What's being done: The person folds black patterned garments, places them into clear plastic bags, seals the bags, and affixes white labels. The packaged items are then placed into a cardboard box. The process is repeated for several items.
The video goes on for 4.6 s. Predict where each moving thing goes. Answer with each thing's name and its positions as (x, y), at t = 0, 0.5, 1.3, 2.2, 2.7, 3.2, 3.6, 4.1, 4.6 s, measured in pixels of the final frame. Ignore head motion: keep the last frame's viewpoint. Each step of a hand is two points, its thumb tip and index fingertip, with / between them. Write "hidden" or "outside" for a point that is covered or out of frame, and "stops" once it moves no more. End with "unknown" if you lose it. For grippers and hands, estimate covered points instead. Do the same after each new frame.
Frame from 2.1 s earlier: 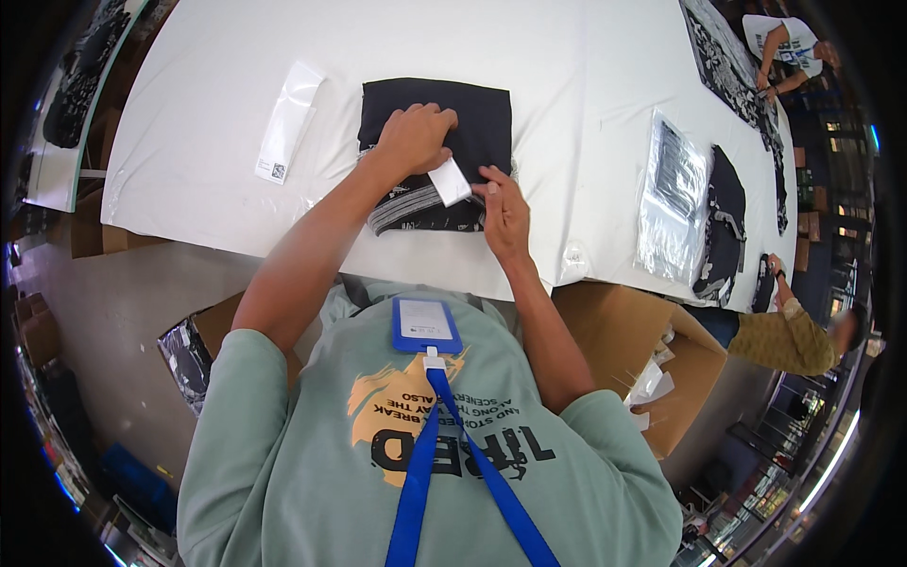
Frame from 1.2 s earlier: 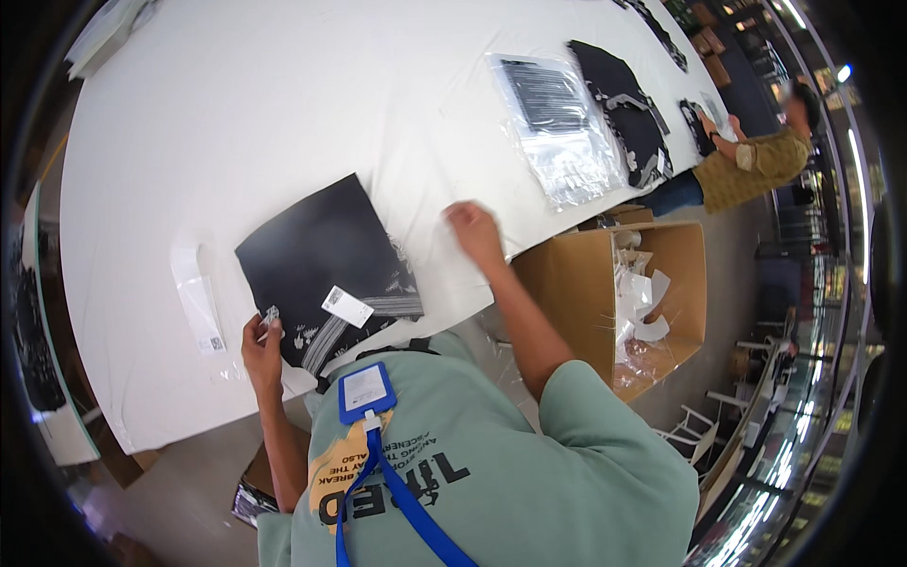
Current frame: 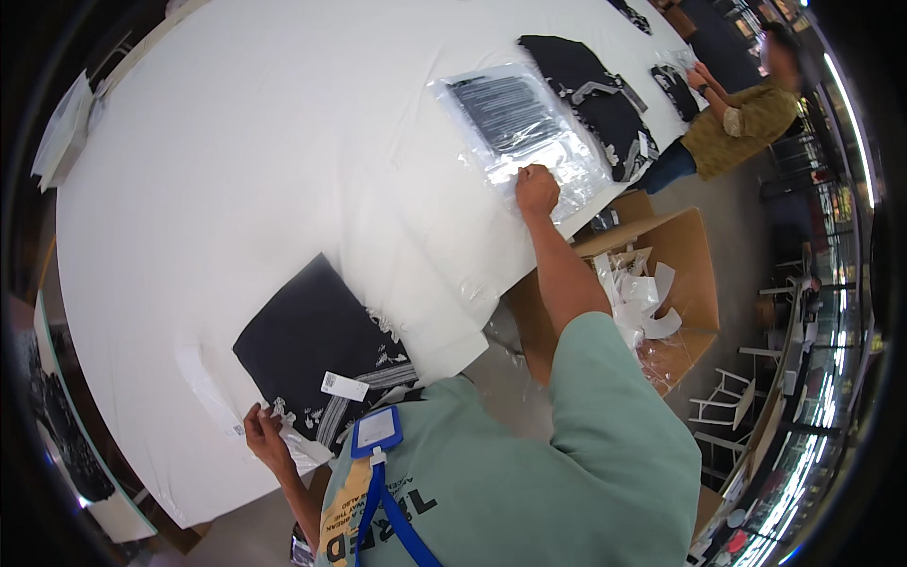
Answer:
clear plastic bag: (522, 137) (519, 135) (519, 138) (255, 332) (237, 356) (250, 335) (257, 358) (263, 373) (266, 351)
left hand: (260, 411)/(259, 404) (258, 409)/(258, 402) (230, 402)/(224, 392) (274, 384)/(238, 385) (293, 328)/(291, 322) (260, 329)/(265, 315) (243, 331)/(250, 313) (369, 390)/(361, 380) (311, 366)/(274, 360)
right hand: (518, 174)/(523, 178) (521, 169)/(524, 172) (510, 114)/(518, 125) (313, 339)/(312, 337) (304, 352)/(288, 352) (304, 318)/(300, 317) (294, 357)/(279, 351) (297, 331)/(299, 323) (320, 325)/(318, 302)

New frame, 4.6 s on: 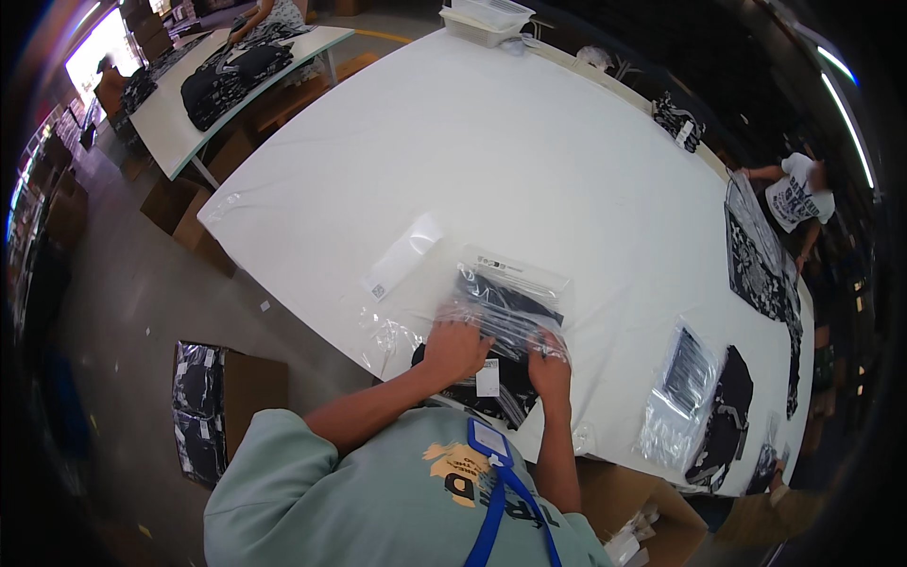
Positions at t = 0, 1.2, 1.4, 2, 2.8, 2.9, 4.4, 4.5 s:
clear plastic bag: (507, 305) (532, 244) (527, 239) (522, 258) (504, 321) (505, 321) (496, 330) (496, 330)
left hand: (490, 344)/(476, 311) (502, 280)/(498, 250) (496, 287)/(493, 262) (489, 319)/(488, 281) (443, 382)/(450, 346) (441, 383)/(448, 348) (419, 344)/(422, 336) (420, 344)/(421, 337)
right hand: (529, 339)/(536, 329) (543, 289)/(554, 273) (538, 297)/(542, 286) (534, 328)/(540, 306) (498, 401)/(508, 374) (498, 403)/(508, 377) (524, 399)/(530, 386) (525, 399)/(530, 387)

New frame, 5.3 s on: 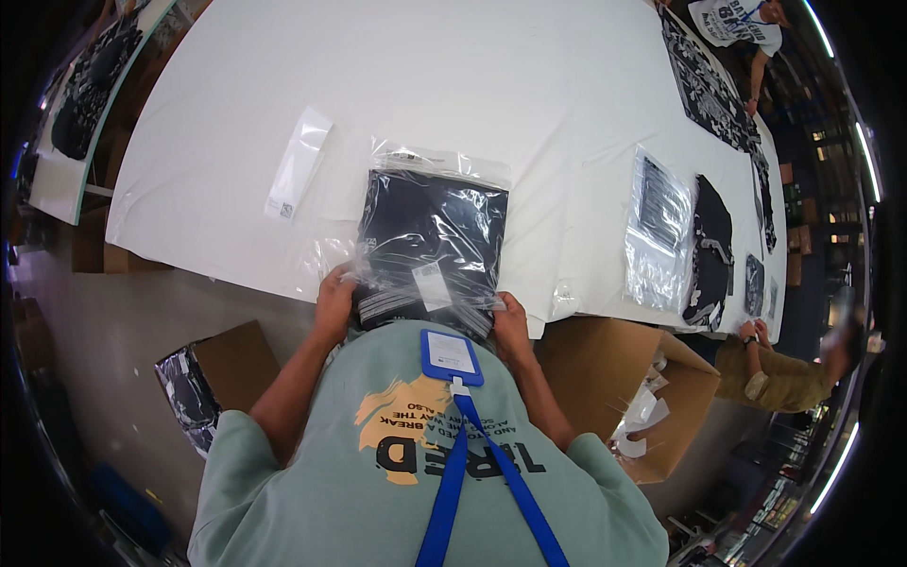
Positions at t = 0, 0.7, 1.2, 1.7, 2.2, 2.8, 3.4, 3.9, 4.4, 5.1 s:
folded black patterned garment: (429, 249) (438, 181) (442, 160) (495, 193) (495, 185) (473, 168) (473, 162) (468, 172) stops
clear plastic bag: (432, 231) (439, 186) (442, 166) (492, 199) (489, 183) (468, 177) (467, 172) (468, 177) stops
thin clear adhesive liner: hidden hidden hidden hidden hidden hidden hidden (422, 245) (410, 243) (435, 268)
left hand: (357, 279)/(364, 270) (363, 242)/(375, 246) (367, 219)/(381, 216) (371, 201)/(396, 171) (447, 327)/(469, 301) (395, 207)/(382, 185) (394, 196)/(385, 204) (388, 227)/(390, 231) (405, 246)/(408, 249) (409, 242)/(403, 249)
right hand: (488, 301)/(482, 297) (508, 264)/(499, 259) (508, 245)/(496, 242) (616, 198)/(600, 209) (422, 101)/(437, 123) (500, 255)/(529, 233) (509, 239)/(515, 249) (462, 246)/(466, 238) (403, 243)/(407, 240) (449, 275)/(452, 275)

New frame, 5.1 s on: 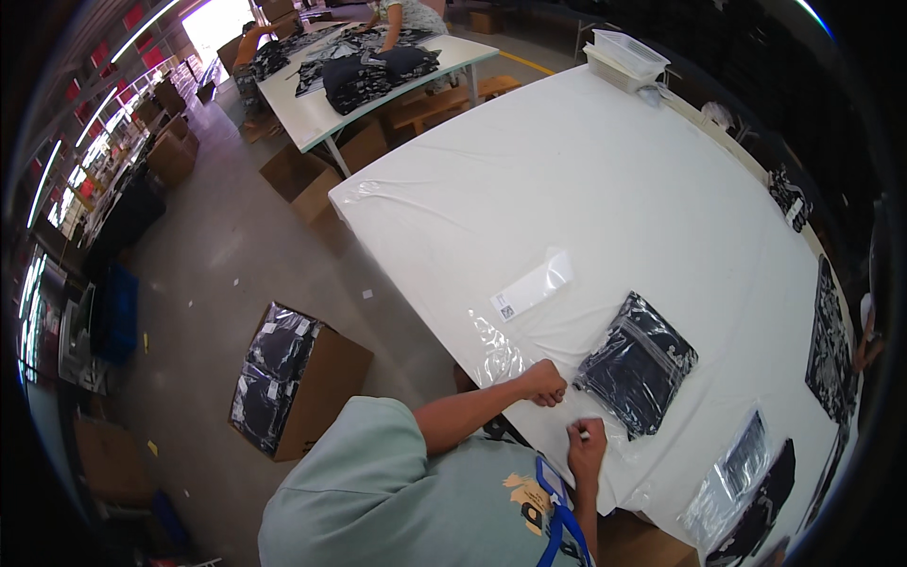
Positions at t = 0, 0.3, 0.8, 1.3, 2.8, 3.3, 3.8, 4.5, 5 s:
thin clear adhesive liner: (574, 420) outside hidden hidden hidden hidden hidden hidden hidden
left hand: (564, 390)/(557, 393) (545, 382)/(539, 386) (546, 372)/(542, 377) (551, 369)/(546, 370) (540, 362)/(543, 359) (546, 364)/(552, 359) (562, 359)/(560, 360) (560, 359)/(556, 362) (557, 361)/(552, 359)
right hand: (579, 430)/(582, 431) outside outside (626, 476)/(638, 475) (622, 467)/(625, 460) (633, 460)/(634, 456) (642, 453)/(640, 451) (638, 444)/(634, 446) (633, 443)/(632, 446)

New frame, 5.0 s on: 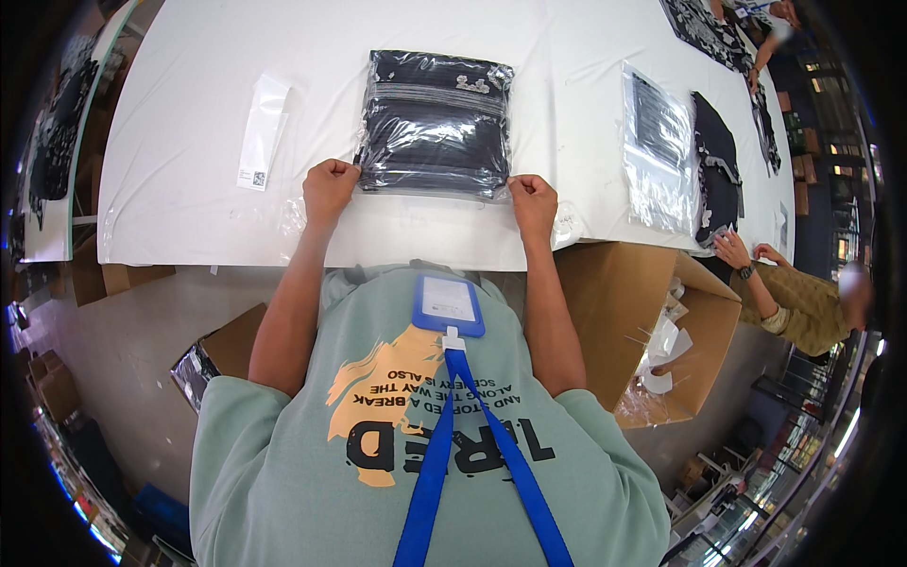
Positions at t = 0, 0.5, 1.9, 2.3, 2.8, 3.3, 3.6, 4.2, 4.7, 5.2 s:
folded black patterned garment: (437, 123) (435, 124) (412, 140) stops
clear plastic bag: (437, 123) (435, 124) (412, 140) stops
white label backing strip: (262, 132) (262, 132) (271, 137) (260, 120) (260, 103) (255, 109) (268, 110) (278, 123) (273, 129) (271, 143)
white QR code label: (252, 179) (252, 179) (252, 177) (251, 159) (251, 133) (241, 138) (252, 148) (256, 159) (304, 182) (514, 189)
left hand: (355, 170)/(350, 172) (356, 171)/(352, 165) (260, 139)/(252, 144) (241, 114)/(253, 112) (261, 106)/(271, 108) (256, 114)/(261, 119) (264, 130)/(269, 132) (272, 138)/(277, 143) (274, 130)/(274, 135) (258, 148)/(236, 152)
right hand: (512, 179)/(515, 183) (512, 181)/(512, 184) (370, 147)/(367, 149) (271, 152)/(277, 140) (267, 139)/(272, 126) (261, 140)/(267, 132) (270, 155)/(275, 143) (277, 162)/(281, 151) (305, 187)/(309, 178) (538, 183)/(536, 178)

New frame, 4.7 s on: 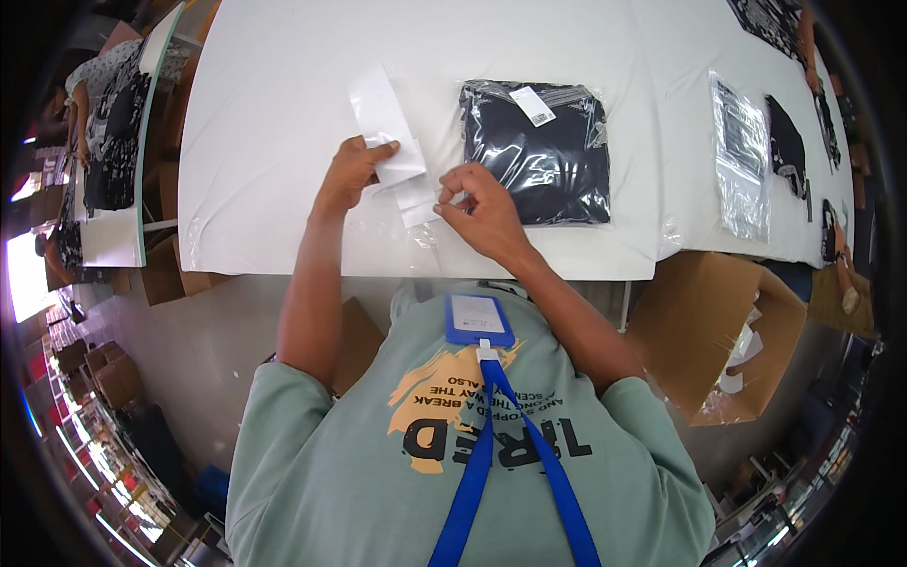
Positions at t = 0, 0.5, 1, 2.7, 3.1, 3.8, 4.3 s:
folded black patterned garment: (536, 152) (536, 152) (536, 152) (504, 201) (283, 410) (290, 455) (328, 425)
clear plastic bag: (536, 152) (536, 152) (536, 152) (504, 201) (283, 410) (290, 455) (328, 425)
white label backing strip: (390, 139) (382, 152) (401, 149) (393, 157) stops
white QR code label: (451, 203) (630, 205) (590, 209) (610, 193) (292, 342) (286, 412) (328, 385)
left hand: (396, 142)/(392, 145) (379, 160)/(347, 161) (433, 176)/(400, 153) (446, 222)/(437, 207) (270, 424)/(268, 418) (310, 481)/(307, 472) (328, 393)/(310, 406)
right hand: (444, 205)/(448, 196) (651, 201)/(648, 194) (613, 203)/(607, 194) (630, 154)/(599, 152) (446, 224)/(443, 236) (382, 281)/(388, 286) (374, 297)/(384, 295)

